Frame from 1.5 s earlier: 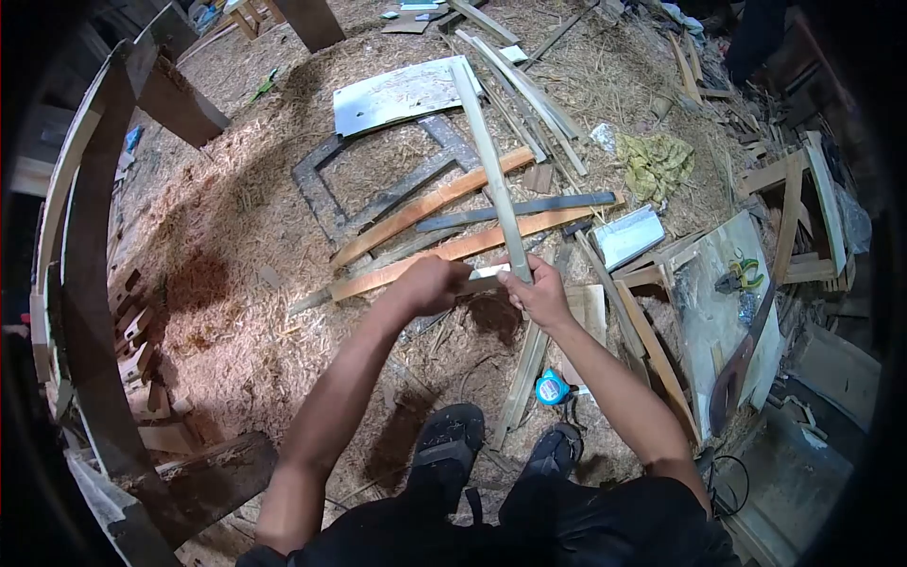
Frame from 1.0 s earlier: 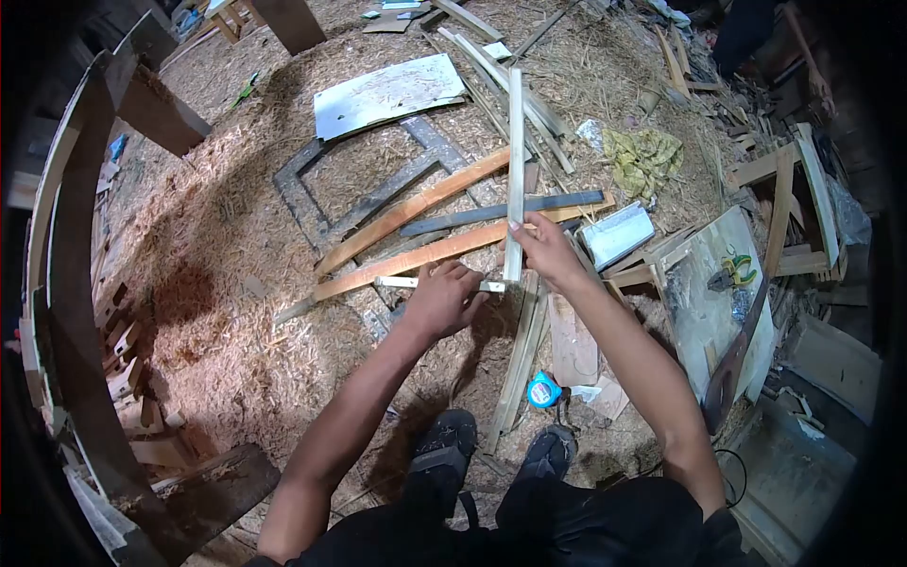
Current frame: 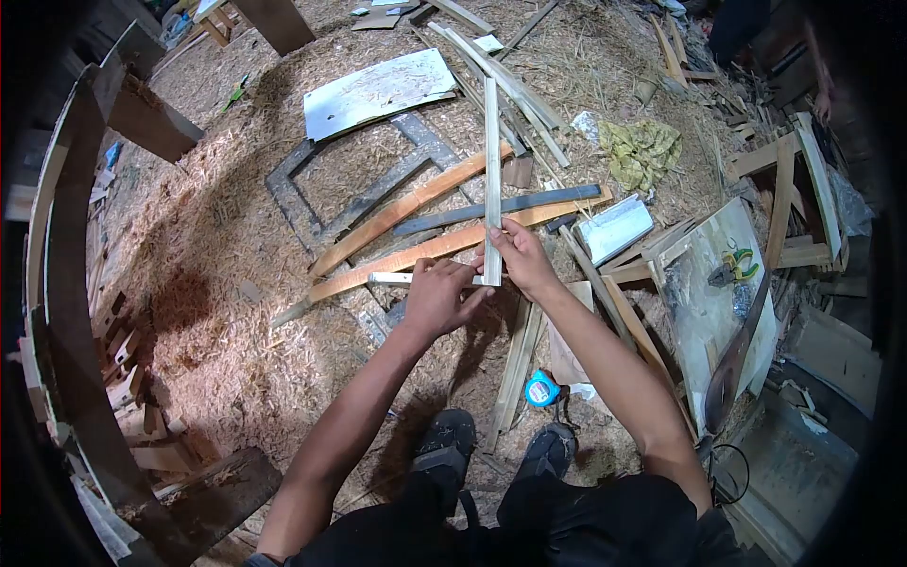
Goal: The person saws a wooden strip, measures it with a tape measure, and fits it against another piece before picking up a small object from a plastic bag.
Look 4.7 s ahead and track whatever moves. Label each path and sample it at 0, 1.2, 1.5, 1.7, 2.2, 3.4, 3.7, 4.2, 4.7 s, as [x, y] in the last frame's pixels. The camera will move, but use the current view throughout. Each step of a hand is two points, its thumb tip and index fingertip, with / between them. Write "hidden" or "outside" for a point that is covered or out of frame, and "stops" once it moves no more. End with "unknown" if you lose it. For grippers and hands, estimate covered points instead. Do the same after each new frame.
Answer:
long pale wooden strip: [492, 181] [496, 183] [501, 190] [500, 189] [500, 191] [569, 199] [552, 269] [570, 274] [615, 303]
left hand: [489, 293]/[478, 270] [494, 293]/[481, 280] [492, 290]/[479, 274] [488, 293]/[475, 275] [490, 291]/[476, 275] [512, 269]/[516, 244] [525, 287]/[554, 258] [562, 315]/[576, 295] [742, 305]/[747, 295]
right hand: [492, 227]/[483, 229] [492, 233]/[484, 233] [492, 238]/[484, 236] [489, 236]/[482, 234] [491, 238]/[484, 238] [587, 282]/[583, 274] [572, 338]/[582, 328] [595, 354]/[609, 337] [765, 307]/[770, 298]

